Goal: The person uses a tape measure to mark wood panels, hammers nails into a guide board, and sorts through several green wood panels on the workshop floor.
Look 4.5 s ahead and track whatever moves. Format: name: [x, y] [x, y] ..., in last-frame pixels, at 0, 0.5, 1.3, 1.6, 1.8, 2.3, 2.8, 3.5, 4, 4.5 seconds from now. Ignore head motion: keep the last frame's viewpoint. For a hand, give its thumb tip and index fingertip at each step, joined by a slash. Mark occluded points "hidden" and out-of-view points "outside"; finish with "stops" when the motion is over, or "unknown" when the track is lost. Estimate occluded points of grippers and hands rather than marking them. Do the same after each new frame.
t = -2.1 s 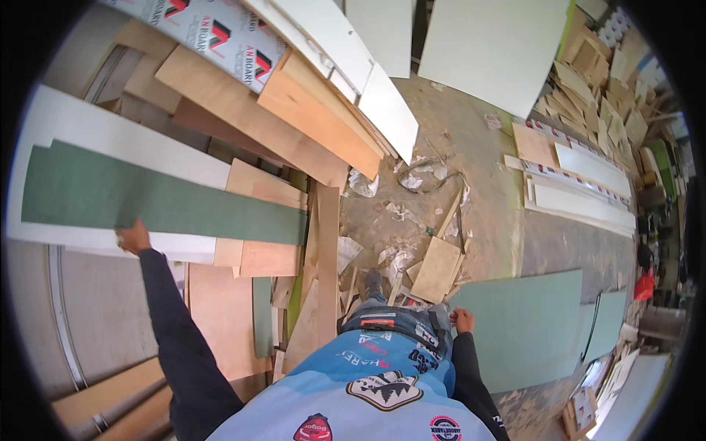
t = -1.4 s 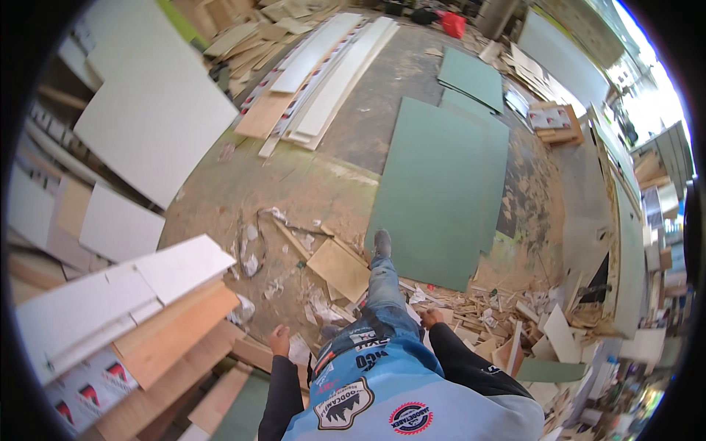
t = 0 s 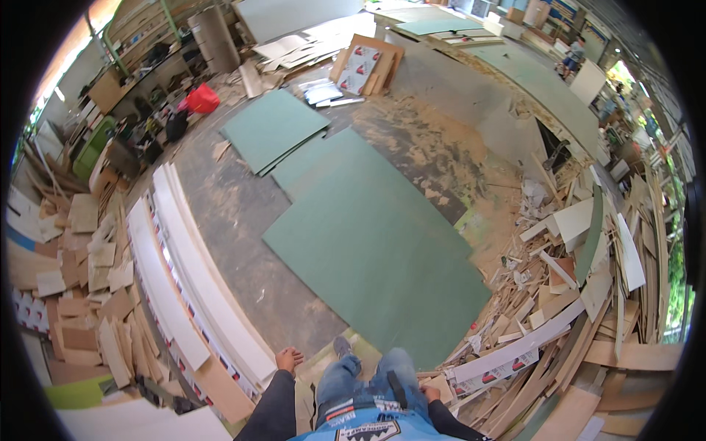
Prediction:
large green wood panels: [370, 259] [370, 259] [382, 269] [382, 257] [380, 248] [381, 240] [379, 241] [387, 246] [380, 238] [371, 243]
left hand: [294, 349]/[295, 349] [343, 328]/[341, 331] [336, 315]/[336, 316] [336, 297]/[335, 296] [345, 295]/[343, 295] [360, 298]/[358, 299] [359, 294]/[362, 297] [362, 298]/[361, 298] [368, 298]/[364, 300] [370, 319]/[371, 319]
right hand: [421, 387]/[419, 391] [414, 386]/[413, 387] [431, 362]/[442, 370] [426, 349]/[433, 357] [425, 339]/[432, 343] [420, 325]/[425, 320] [423, 325]/[426, 326] [436, 334]/[443, 339] [424, 329]/[423, 331] [418, 325]/[417, 325]

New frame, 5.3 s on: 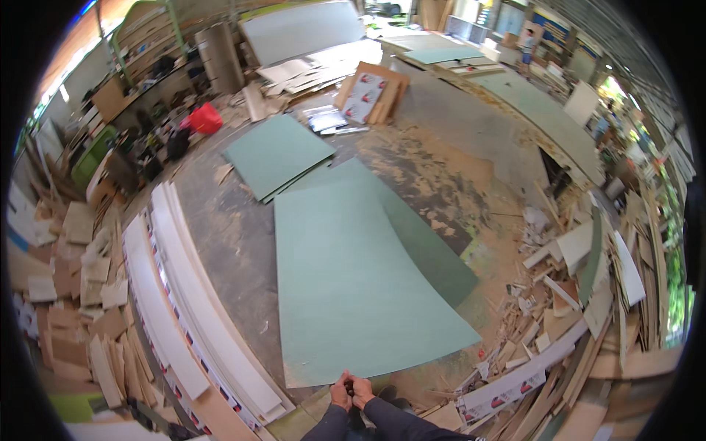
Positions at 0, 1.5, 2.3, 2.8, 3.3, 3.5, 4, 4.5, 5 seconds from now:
large green wood panels: [347, 281] [353, 250] [199, 188] [137, 267] [111, 301] [97, 300] [103, 264] [117, 261] [144, 278]
left hand: [341, 372]/[347, 378] [358, 306]/[369, 291] [295, 301]/[274, 304] [162, 379]/[165, 394] [123, 374]/[126, 385] [170, 350]/[190, 352] [169, 299]/[189, 288] [174, 279]/[198, 281] [204, 318]/[208, 318]
right hand: [347, 374]/[347, 377] [452, 265]/[451, 263] unknown

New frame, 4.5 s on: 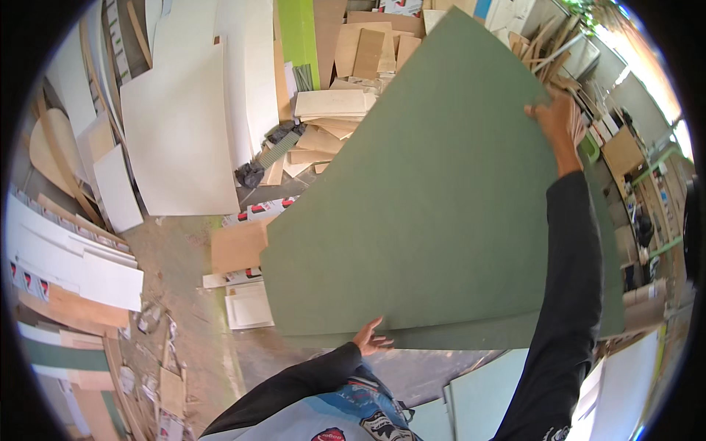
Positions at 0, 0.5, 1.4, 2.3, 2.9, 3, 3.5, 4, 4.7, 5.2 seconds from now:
large green wood panels: [441, 209] [414, 232] [441, 248] stops
left hand: [380, 317]/[374, 330] [331, 322]/[332, 319] [393, 362]/[389, 367] [375, 288]/[369, 283] [405, 342]/[403, 337] [410, 354]/[409, 350] [392, 409]/[395, 404] outside outside outside
right hand: [531, 108]/[542, 94] [524, 156]/[533, 146] [491, 206]/[491, 203] [407, 404]/[405, 404] [329, 429]/[328, 427] [308, 433]/[309, 431] outside outside outside outside

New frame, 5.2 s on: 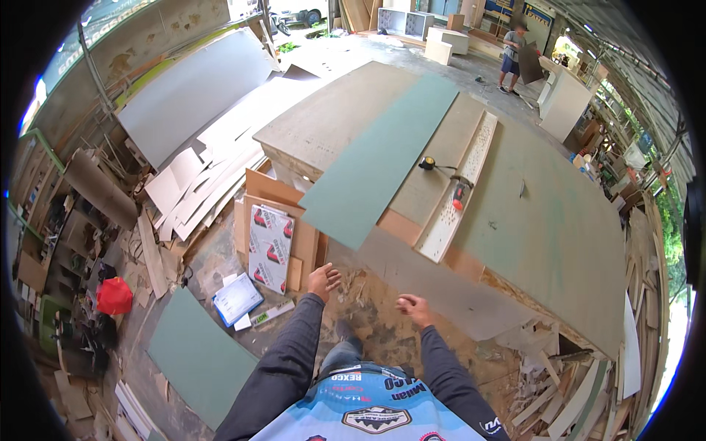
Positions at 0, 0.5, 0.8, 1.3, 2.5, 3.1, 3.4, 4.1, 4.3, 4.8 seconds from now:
narrow green wood panel: [383, 158] [379, 149] [355, 178] [325, 285] outside outside outside outside outside outside
left hand: [328, 265]/[331, 267] [307, 227]/[309, 229] [241, 282]/[245, 284] [320, 429]/[331, 428] outside outside unknown
right hand: [401, 302]/[399, 300] [392, 232]/[385, 232] [393, 189]/[379, 195] [383, 178]/[371, 183] outside outside outside outside outside outside

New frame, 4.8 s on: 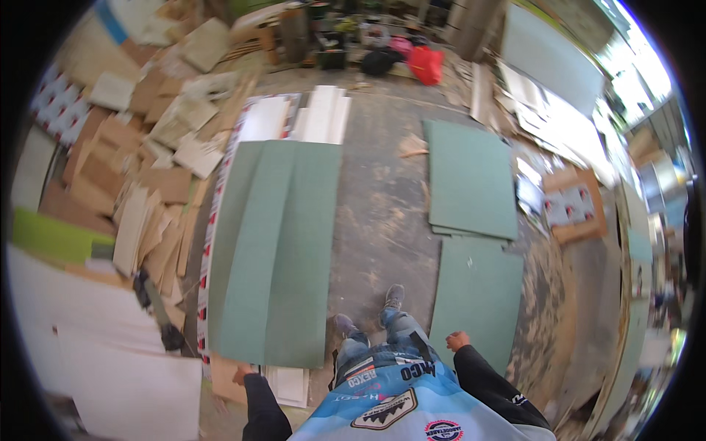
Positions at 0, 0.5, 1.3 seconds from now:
left hand: [241, 361]/[242, 373] [324, 313]/[323, 312] [423, 315]/[416, 315]
right hand: [447, 336]/[446, 338] [429, 376]/[427, 376] [435, 366]/[443, 367]

